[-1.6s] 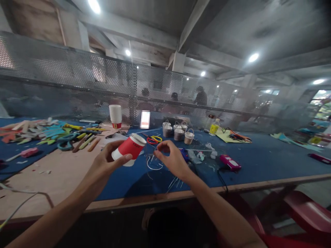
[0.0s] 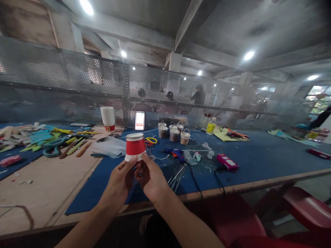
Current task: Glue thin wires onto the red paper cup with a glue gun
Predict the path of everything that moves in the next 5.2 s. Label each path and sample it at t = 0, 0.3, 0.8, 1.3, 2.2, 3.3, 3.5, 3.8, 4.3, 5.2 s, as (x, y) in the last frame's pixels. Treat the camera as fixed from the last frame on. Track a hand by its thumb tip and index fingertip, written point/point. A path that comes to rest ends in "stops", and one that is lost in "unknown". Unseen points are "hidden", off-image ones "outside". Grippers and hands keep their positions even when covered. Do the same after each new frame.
red and white paper cup: (136, 147) (127, 140) (140, 139) (138, 141) (137, 142) (137, 143) stops
blue hot glue gun: (176, 153) (176, 153) (174, 151) (174, 134) (163, 142) (161, 147) stops
left hand: (140, 156)/(140, 157) (127, 145)/(123, 145) (138, 136)/(139, 138) (139, 141)/(138, 141) (139, 143)/(139, 140) (139, 144)/(139, 141) stops
right hand: (144, 154)/(142, 156) (151, 157)/(153, 157) (176, 154)/(181, 157) (177, 138)/(178, 142) (161, 149)/(162, 150) (161, 154)/(163, 153) stops

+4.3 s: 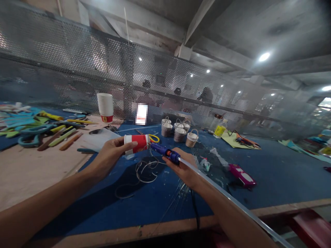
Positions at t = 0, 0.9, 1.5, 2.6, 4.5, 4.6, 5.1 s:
red and white paper cup: (137, 143) (138, 143) (140, 144) (135, 141) (68, 77) (68, 78) (16, 28)
blue hot glue gun: (167, 153) (168, 151) (169, 150) (173, 142) (188, 198) stops
thin white wire: (146, 172) (146, 172) (146, 172) (146, 172) (138, 190) (138, 186) (142, 188)
left hand: (139, 144)/(141, 140) (140, 146)/(141, 142) (142, 149)/(144, 143) (137, 143)/(137, 139) (42, 54)/(61, 59) (41, 51)/(62, 58) outside
right hand: (165, 159)/(168, 159) (165, 158)/(170, 157) (166, 156)/(173, 158) (169, 150)/(172, 160) outside/(121, 215) (132, 242)/(130, 205) (204, 156)/(191, 146)

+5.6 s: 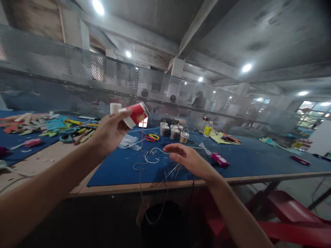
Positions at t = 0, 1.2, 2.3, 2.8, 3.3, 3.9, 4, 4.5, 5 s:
red and white paper cup: (135, 114) (146, 141) (147, 143) (147, 144) stops
thin white wire: (154, 156) (162, 157) (163, 160) (164, 160) stops
left hand: (137, 113)/(137, 113) (150, 141)/(150, 139) (151, 143)/(150, 142) (149, 146)/(150, 142) (149, 146)/(150, 142) (149, 146)/(149, 143) (149, 146)/(149, 144) (149, 147)/(148, 145) (147, 150)/(147, 145)
right hand: (170, 158)/(164, 149) (156, 137)/(157, 139) (157, 138)/(158, 140) (156, 139)/(158, 141) (156, 140)/(158, 142) (157, 141)/(158, 143) (156, 142)/(158, 143) stops

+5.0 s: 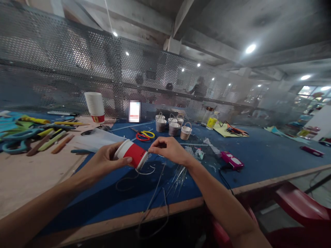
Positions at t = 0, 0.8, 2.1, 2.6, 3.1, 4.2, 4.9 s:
red and white paper cup: (132, 154) (132, 155) (131, 145) (133, 144) (131, 148) (131, 151) (132, 153)
thin white wire: (161, 172) (161, 173) (157, 167) (148, 169) (149, 172) (149, 175) (149, 175)
left hand: (134, 160)/(135, 151) (132, 159)/(136, 146) (130, 156)/(133, 141) (135, 155)/(137, 144) (132, 149)/(134, 146) (134, 149)/(134, 152) (134, 151)/(135, 151)
right hand: (148, 151)/(150, 151) (149, 152)/(151, 152) (153, 138)/(151, 140) (145, 147)/(147, 147) (148, 147)/(147, 146) (149, 144)/(150, 144) (148, 147)/(148, 147)

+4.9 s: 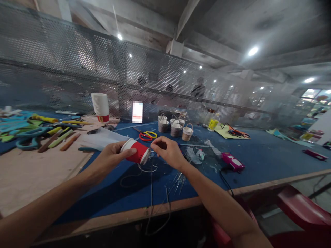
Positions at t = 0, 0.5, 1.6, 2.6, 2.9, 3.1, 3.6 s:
red and white paper cup: (136, 152) hidden (128, 139) (129, 141) stops
blue hot glue gun: (178, 145) (178, 145) (178, 145) (177, 143) (180, 135) (175, 129) (168, 128)
right hand: (151, 146)/(152, 146) (151, 147)/(151, 147) (177, 139)/(177, 140) (180, 146)/(184, 152) (181, 138)/(180, 142) (177, 139)/(175, 138) (163, 138)/(162, 139)

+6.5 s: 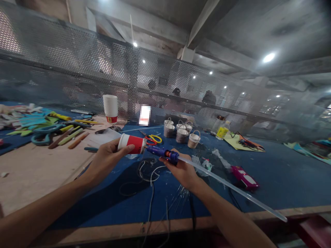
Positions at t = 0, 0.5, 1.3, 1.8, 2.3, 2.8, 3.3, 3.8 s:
blue hot glue gun: (164, 154) (166, 152) (166, 151) (166, 152) (164, 154) (164, 153) (176, 139) (174, 149)
right hand: (162, 160)/(167, 162) (163, 158)/(167, 159) (163, 157)/(168, 158) (162, 158)/(168, 160) (162, 161)/(166, 162) (160, 159)/(164, 160) (174, 144)/(173, 148) (174, 151)/(182, 159)

